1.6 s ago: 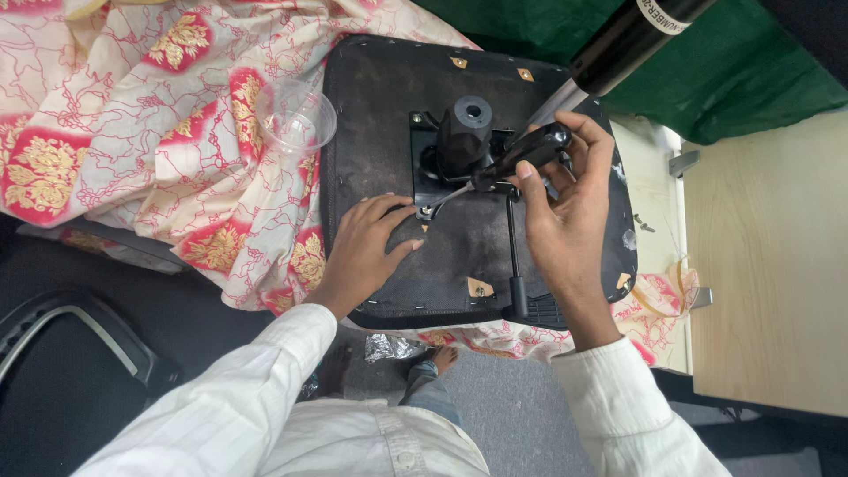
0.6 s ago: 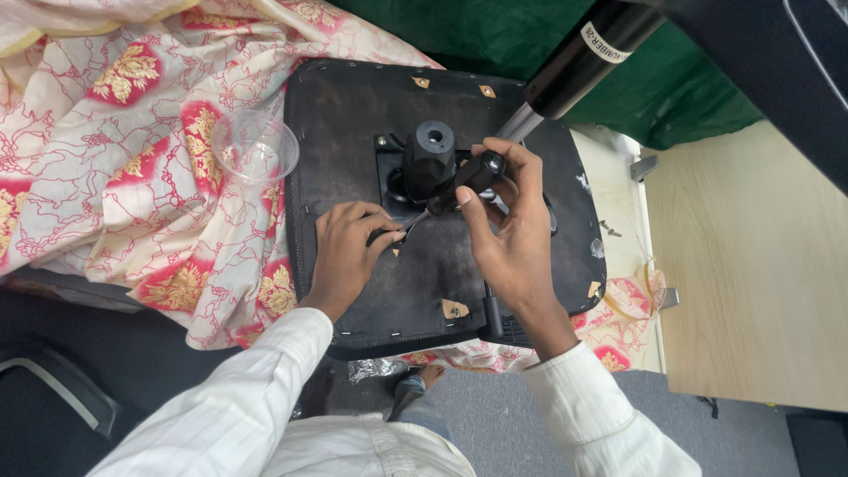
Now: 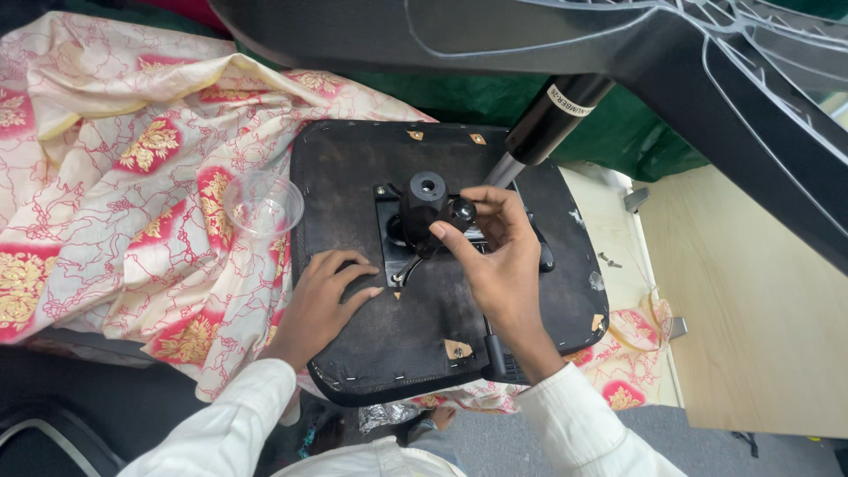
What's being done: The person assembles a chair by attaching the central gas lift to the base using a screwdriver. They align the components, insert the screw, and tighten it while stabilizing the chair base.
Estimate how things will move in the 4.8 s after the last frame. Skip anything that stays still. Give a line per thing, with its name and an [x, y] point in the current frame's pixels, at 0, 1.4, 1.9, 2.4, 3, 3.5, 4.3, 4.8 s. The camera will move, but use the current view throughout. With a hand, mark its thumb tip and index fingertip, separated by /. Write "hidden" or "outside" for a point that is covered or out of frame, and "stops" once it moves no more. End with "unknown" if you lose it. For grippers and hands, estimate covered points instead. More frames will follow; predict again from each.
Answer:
black-handled screwdriver: [444, 228] [426, 216] [429, 214] [429, 223] [426, 222] [454, 246] [399, 216] [414, 213]
left hand: [375, 297]/[370, 273] [404, 307]/[371, 266] [406, 305]/[372, 267] [406, 305]/[372, 267] [399, 298]/[375, 265] [392, 284]/[391, 272] stops
right hand: [433, 228]/[462, 193] [420, 216]/[433, 175] [434, 201]/[431, 170] [421, 211]/[434, 194] [436, 215]/[434, 184] [432, 218]/[459, 223] [392, 229]/[406, 179] [395, 192]/[432, 173]

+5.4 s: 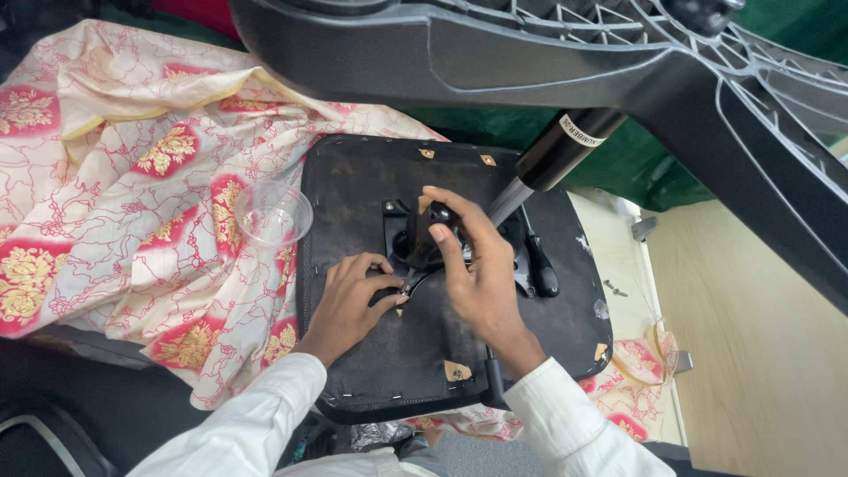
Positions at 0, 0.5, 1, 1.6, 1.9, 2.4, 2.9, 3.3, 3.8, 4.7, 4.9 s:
black-handled screwdriver: [427, 237] [424, 244] [439, 244] [434, 246] [433, 240] [453, 238] [437, 234] [427, 239] [440, 238] stops
left hand: [403, 302]/[400, 287] [405, 301]/[402, 284] [404, 310]/[400, 286] [403, 297]/[400, 284] [403, 300]/[398, 287] [403, 305]/[401, 283] [402, 304]/[397, 284] [400, 309]/[393, 275] stops
right hand: [433, 227]/[430, 192] [411, 228]/[418, 210] [446, 228]/[446, 203] [426, 238]/[441, 211] [442, 228]/[435, 210] [451, 216]/[461, 202] [455, 222]/[445, 192] [408, 225]/[422, 206] [452, 218]/[452, 199] [413, 235]/[429, 210] [443, 217]/[449, 198]

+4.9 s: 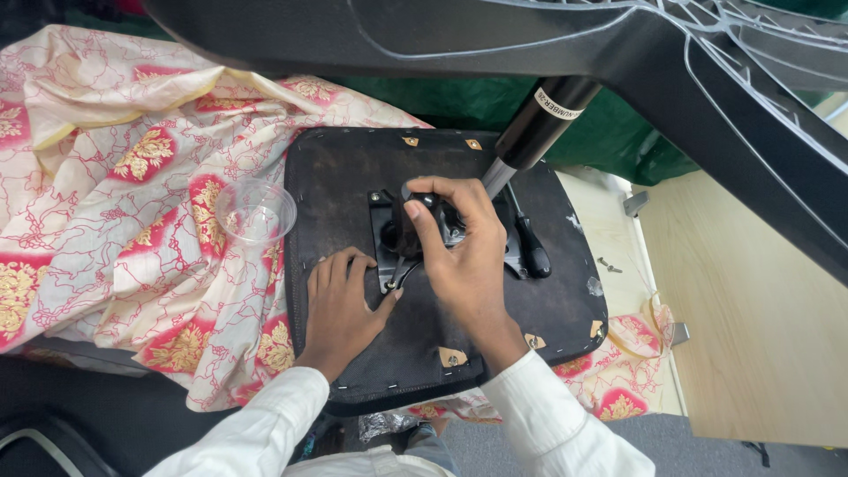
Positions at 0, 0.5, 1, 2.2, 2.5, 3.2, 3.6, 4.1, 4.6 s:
black-handled screwdriver: [411, 232] [425, 232] [414, 229] [407, 226] [404, 223] [419, 214] [421, 226] [419, 219] [434, 234]
left hand: [395, 296]/[370, 266] [390, 295]/[369, 263] [390, 289]/[385, 279] [386, 292]/[372, 267] [390, 293]/[379, 266] [395, 285]/[391, 273] [394, 303]/[380, 258] stops
right hand: [412, 206]/[416, 185] [420, 214]/[430, 192] [414, 217]/[418, 193] [409, 210]/[401, 192] [398, 218]/[393, 201] [408, 219]/[411, 188] [423, 221]/[409, 193] [412, 212]/[407, 197] [426, 198]/[407, 234]

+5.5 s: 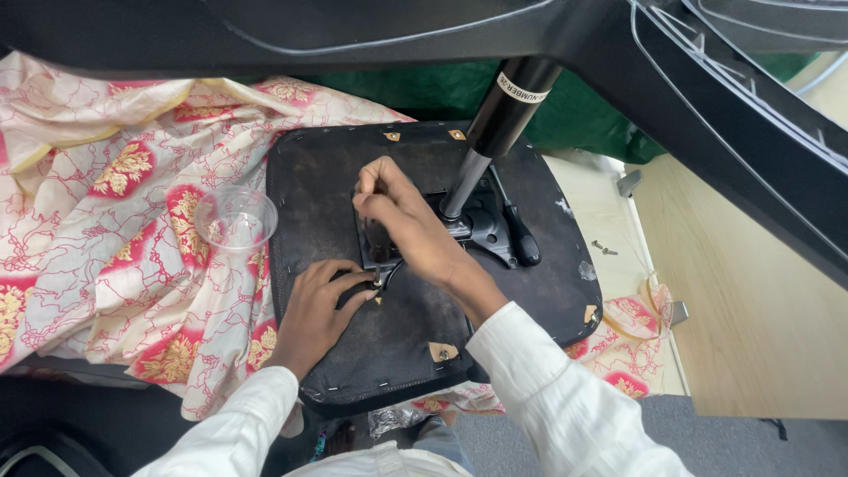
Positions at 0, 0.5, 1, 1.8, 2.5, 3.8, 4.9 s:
black-handled screwdriver: [383, 236] [368, 220] [350, 224] [408, 222] [406, 219] [387, 220] [413, 222]
left hand: [372, 296]/[371, 277] [349, 279]/[346, 261] [343, 279]/[338, 260] stops
right hand: [356, 194]/[369, 196] [340, 211]/[362, 194] [325, 239]/[337, 201] [406, 198]/[418, 181] [402, 195]/[412, 176] [387, 204]/[388, 175] [416, 201]/[418, 182]

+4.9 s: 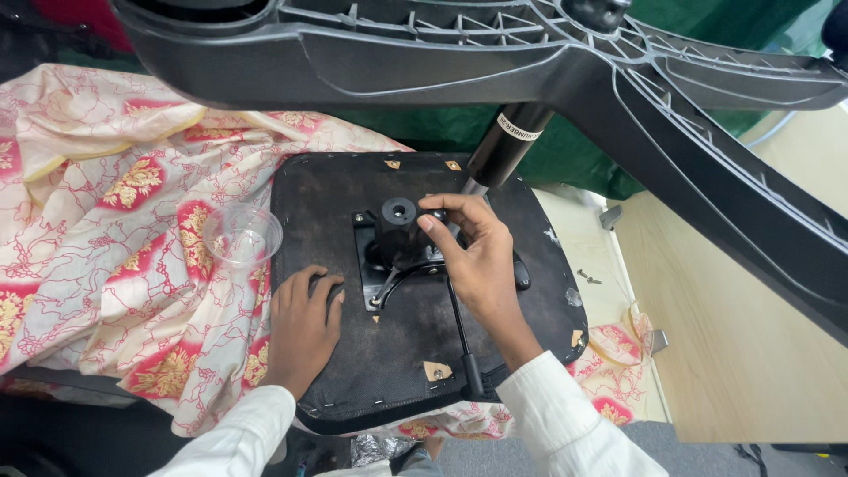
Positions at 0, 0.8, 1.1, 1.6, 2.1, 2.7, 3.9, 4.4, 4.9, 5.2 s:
black-handled screwdriver: [419, 241] [411, 248] [407, 246] [415, 250] [423, 250] [399, 253] [387, 241] [381, 249] [389, 262] [380, 254]
left hand: [340, 298]/[338, 279] [342, 302]/[338, 279] [352, 313]/[349, 288] [378, 318]/[372, 297] [379, 307]/[369, 298] [376, 310]/[371, 302] [377, 300]/[383, 288] [380, 285]/[383, 272] [388, 288]/[379, 279] [385, 286]/[372, 277]
right hand: [422, 222]/[424, 204] [409, 229]/[415, 213] [407, 230]/[414, 209] [408, 237]/[439, 217] [444, 240]/[437, 220] [399, 243]/[407, 218] [402, 223]/[389, 205] [402, 229]/[382, 217] [408, 211]/[409, 239] [394, 209]/[380, 236]

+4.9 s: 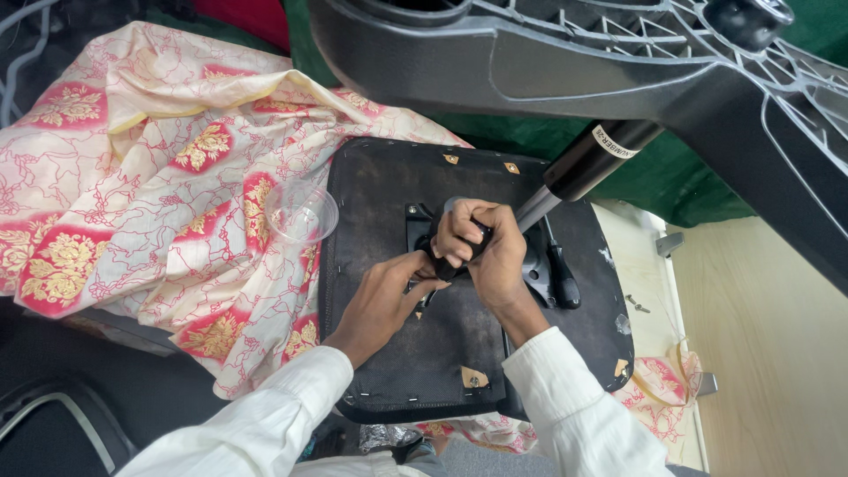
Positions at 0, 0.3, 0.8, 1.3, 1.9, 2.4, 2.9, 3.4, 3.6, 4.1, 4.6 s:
black-handled screwdriver: [454, 258] [447, 249] [444, 264] [442, 260] [427, 247] [446, 254] [449, 247] [444, 232] [434, 233] [412, 234] [435, 234]
left hand: [444, 284]/[435, 273] [440, 281]/[427, 269] [410, 306]/[410, 291] [421, 299]/[421, 291] [410, 291]/[407, 276] [415, 310]/[408, 287] [413, 308]/[404, 291] stops
right hand: [483, 210]/[480, 238] [470, 206]/[451, 232] [458, 204]/[466, 255] [421, 229]/[447, 269] [441, 190]/[423, 245] [450, 176]/[482, 222] [439, 198]/[468, 222] [409, 212]/[464, 201] [399, 227]/[443, 219] [387, 242]/[395, 204] [423, 217]/[430, 183]

